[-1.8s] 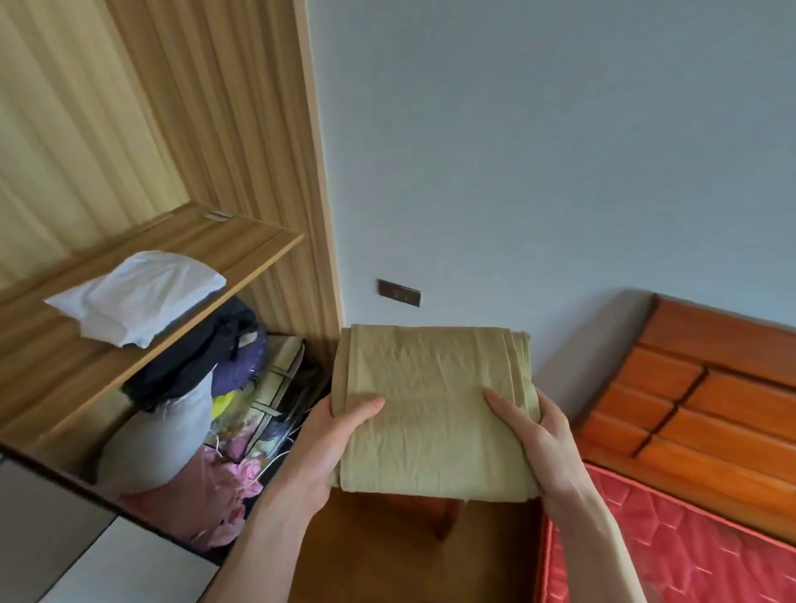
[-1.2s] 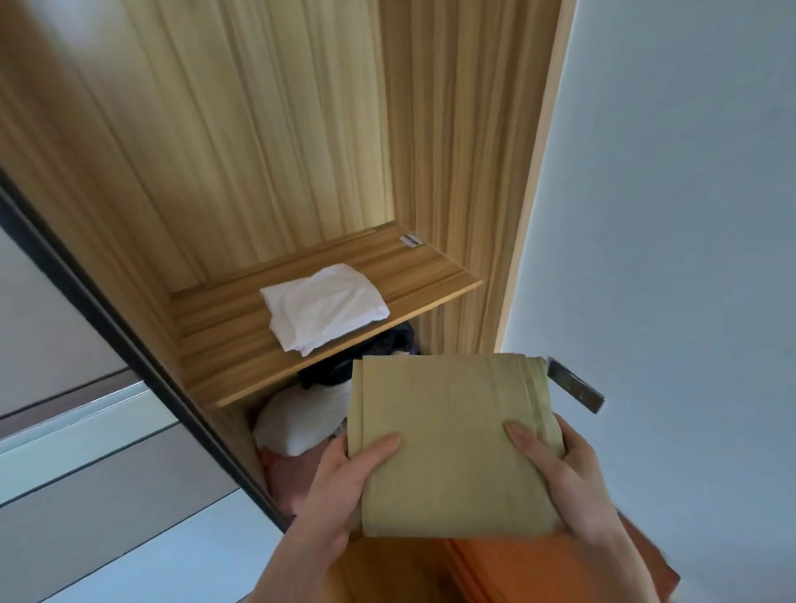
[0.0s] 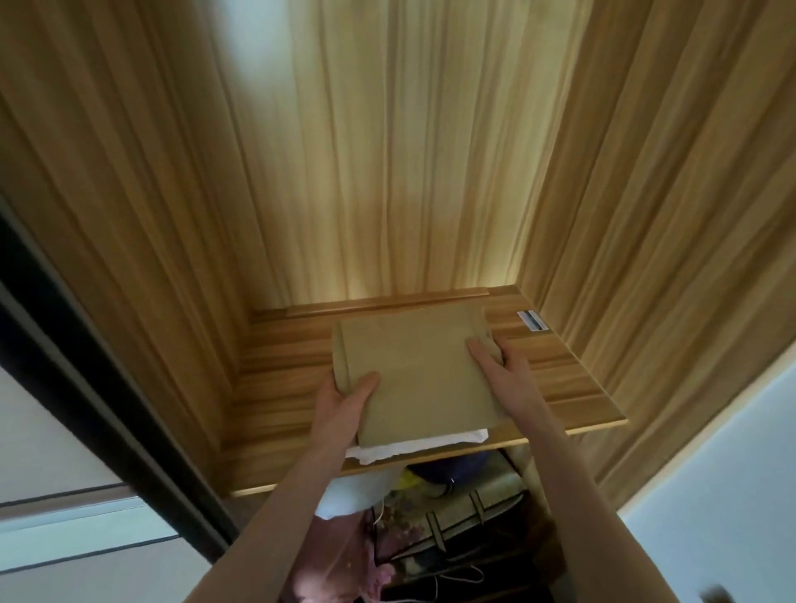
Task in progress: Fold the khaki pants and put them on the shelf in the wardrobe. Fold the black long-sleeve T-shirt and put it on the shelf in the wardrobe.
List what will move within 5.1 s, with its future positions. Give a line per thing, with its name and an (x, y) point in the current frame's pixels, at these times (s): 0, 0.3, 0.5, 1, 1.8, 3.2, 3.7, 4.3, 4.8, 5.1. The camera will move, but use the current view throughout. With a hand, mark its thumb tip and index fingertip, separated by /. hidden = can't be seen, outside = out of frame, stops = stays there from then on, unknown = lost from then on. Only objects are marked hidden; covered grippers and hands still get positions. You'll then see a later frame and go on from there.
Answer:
folded khaki pants: (417, 373) (412, 382) (409, 389) (407, 388) (407, 388) hidden hidden hidden hidden hidden
left hand: (375, 369)/(356, 359) (374, 380)/(358, 373) (373, 387)/(358, 380) (388, 379)/(364, 360) (327, 417)/(308, 395) unknown
right hand: (470, 336)/(473, 335) (453, 346)/(459, 347) (445, 355)/(454, 358) (431, 370)/(439, 347) (386, 406)/(401, 369) unknown

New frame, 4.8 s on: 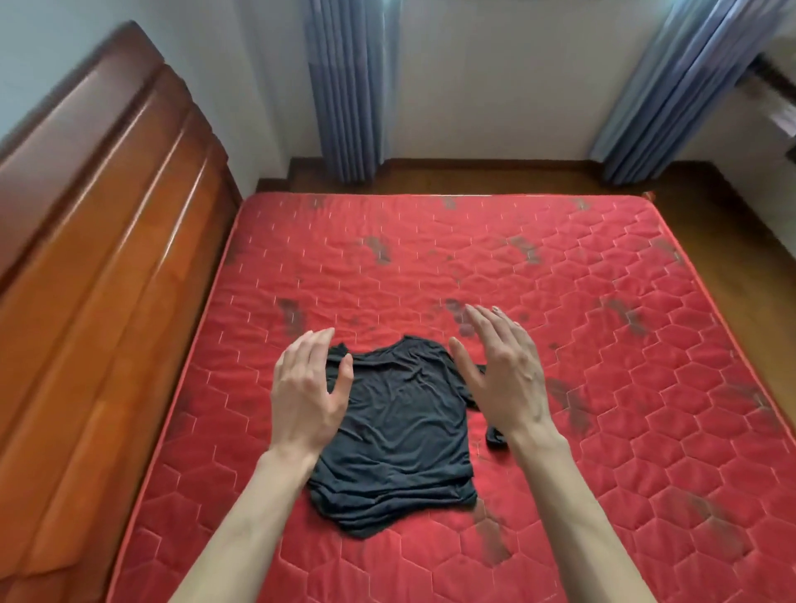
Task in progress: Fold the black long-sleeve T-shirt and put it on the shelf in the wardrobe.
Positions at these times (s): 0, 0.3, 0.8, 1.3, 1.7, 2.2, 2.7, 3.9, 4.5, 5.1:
black long-sleeve T-shirt: (396, 433) (396, 433) (396, 433) (385, 419) (386, 422) (385, 398) (432, 373) (519, 327) (470, 339) (463, 362)
left hand: (346, 357)/(329, 334) (347, 340)/(336, 323) (350, 355)/(343, 346) (338, 356)/(331, 340) (336, 360)/(334, 354) (335, 342)/(327, 341) (370, 321)/(365, 324) (463, 181)/(472, 201) (469, 243)/(473, 206) (428, 297)/(440, 290)
right hand: (454, 340)/(472, 304) (425, 321)/(439, 294) (410, 341)/(417, 324) (405, 346)/(410, 337) (411, 344)/(417, 345) (455, 326)/(457, 331) (525, 304)/(536, 321) (555, 305)/(567, 325) (467, 211)/(456, 199) (506, 193)/(503, 209)

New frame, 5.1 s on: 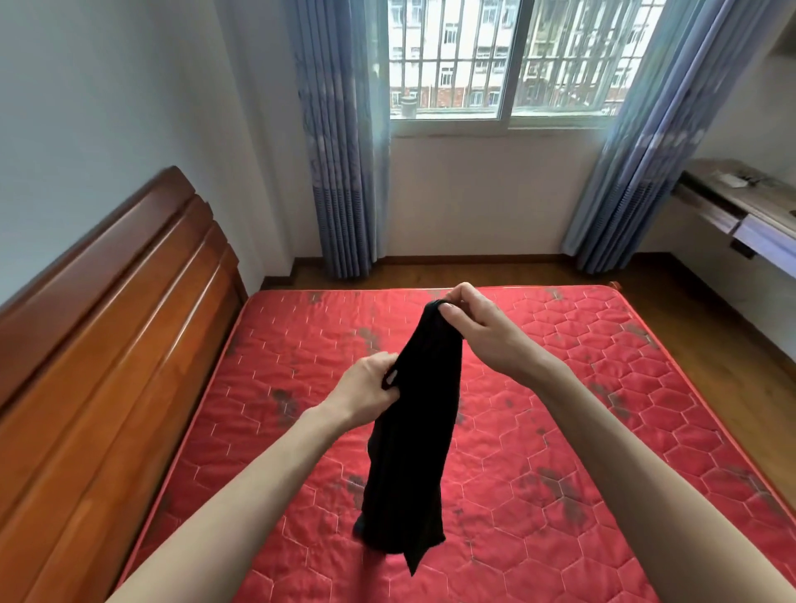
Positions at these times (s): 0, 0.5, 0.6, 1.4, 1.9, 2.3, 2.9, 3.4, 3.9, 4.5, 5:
black long-sleeve T-shirt: (413, 441) (435, 426) (434, 423) (425, 370) (434, 373) (424, 449) (445, 494) (421, 467) (418, 460) (417, 468) (419, 493)
left hand: (394, 387)/(404, 380) (390, 376)/(382, 375) (381, 377)/(373, 377) (357, 290)/(352, 289) (344, 317)/(330, 336) (334, 403)/(315, 415) (363, 388)/(350, 401) (369, 397)/(363, 405) (371, 392)/(369, 394) (379, 398)/(370, 393) (412, 455)/(407, 434)
right hand: (443, 306)/(442, 317) (493, 337)/(496, 344) (508, 322)/(513, 332) (522, 273)/(541, 286) (534, 323)/(557, 329) (540, 411)/(545, 433) (510, 381)/(525, 394) (474, 395)/(481, 399) (458, 390)/(463, 392) (453, 395)/(460, 391) (444, 456)/(449, 437)

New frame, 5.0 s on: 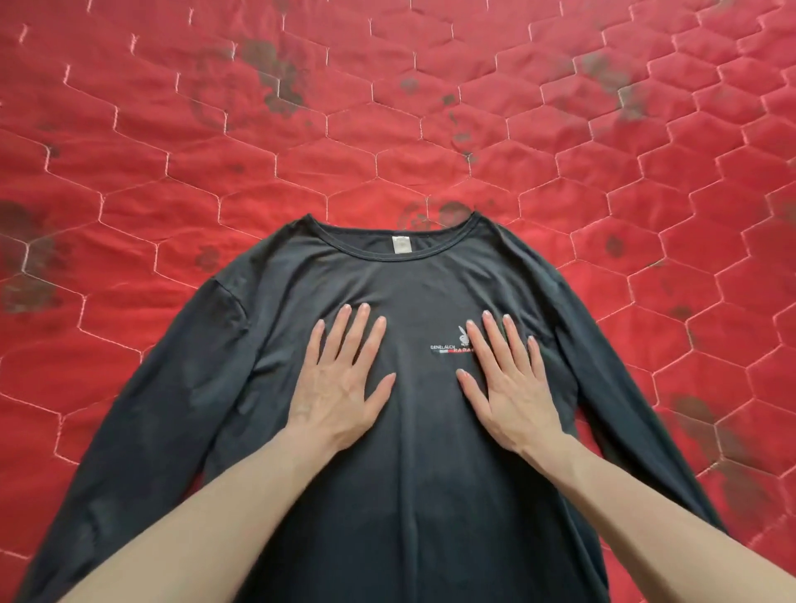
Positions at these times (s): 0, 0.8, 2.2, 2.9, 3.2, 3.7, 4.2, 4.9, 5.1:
black long-sleeve T-shirt: (408, 454) (408, 454) (461, 437) (527, 474) (538, 472) (503, 468) (501, 521) (417, 536) (410, 525)
left hand: (386, 374)/(374, 321) (539, 428)/(516, 375) (651, 355)/(652, 343) (660, 336)/(647, 327) (662, 330)/(652, 307) (684, 394)/(651, 349) (741, 388)/(725, 429) (317, 336)/(321, 354) (282, 351)/(278, 378)
right hand: (464, 374)/(475, 326) (631, 401)/(647, 369) (772, 454)/(764, 455) outside outside outside (691, 412)/(679, 398) (548, 428)/(566, 389) (580, 381)/(590, 345)

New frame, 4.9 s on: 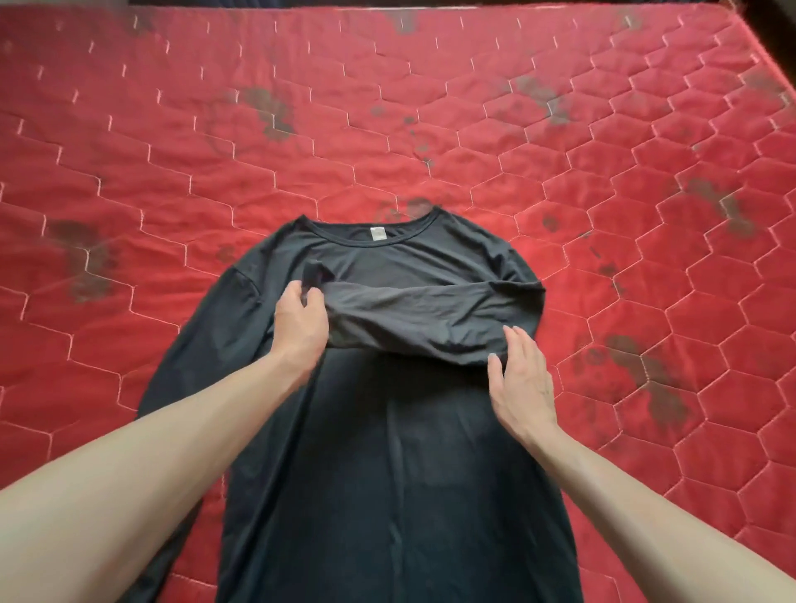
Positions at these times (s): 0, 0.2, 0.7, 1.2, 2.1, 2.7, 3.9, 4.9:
black long-sleeve T-shirt: (398, 441) (393, 435) (387, 410) (384, 411) (388, 409) (387, 414) (351, 414) (293, 460)
left hand: (312, 293)/(315, 303) (287, 310)/(285, 325) (270, 310)/(270, 325) (245, 320)/(248, 332) (250, 325)/(242, 326) (217, 338)/(192, 338) (80, 453)/(78, 476) outside
right hand: (496, 358)/(510, 329) (521, 322)/(528, 295) (511, 280)/(515, 280) (476, 238)/(479, 233) (539, 278)/(546, 271) (429, 300)/(431, 266) (272, 338)/(275, 295) (135, 403)/(138, 343)

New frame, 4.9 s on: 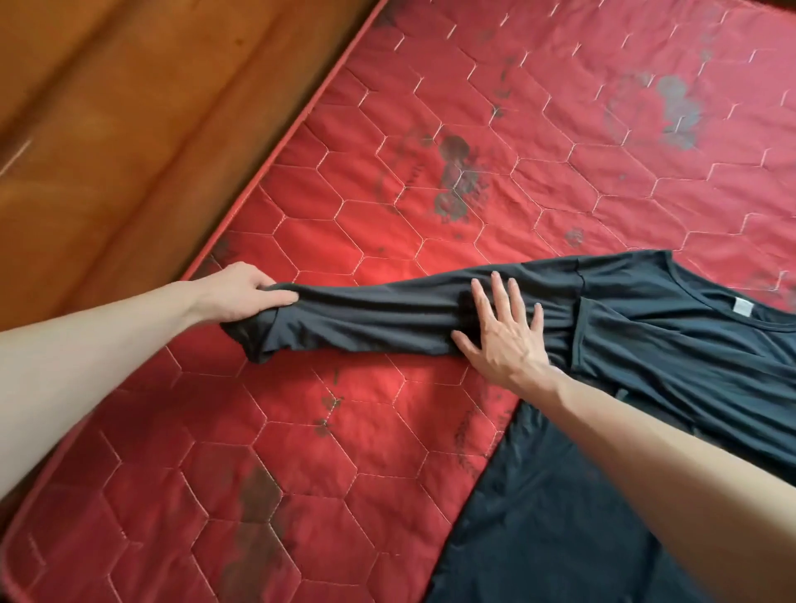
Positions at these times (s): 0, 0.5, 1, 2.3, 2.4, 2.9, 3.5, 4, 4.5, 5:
black long-sleeve T-shirt: (659, 510) (679, 501) (713, 497) (654, 487) (650, 486) (634, 477) (621, 473) stops
left hand: (296, 297)/(272, 319) (369, 267)/(380, 282) (448, 255)/(466, 266) (613, 262)/(593, 264) (608, 257)/(594, 253) (551, 270)/(554, 264) (613, 352)/(621, 314) (610, 478)/(632, 436) (541, 498)/(542, 447) (485, 591)/(466, 523)
right hand: (455, 331)/(478, 281) (347, 347)/(367, 275) (541, 294)/(520, 282) outside outside outside (788, 424)/outside (698, 466)/(710, 426) (757, 600)/(789, 567) outside

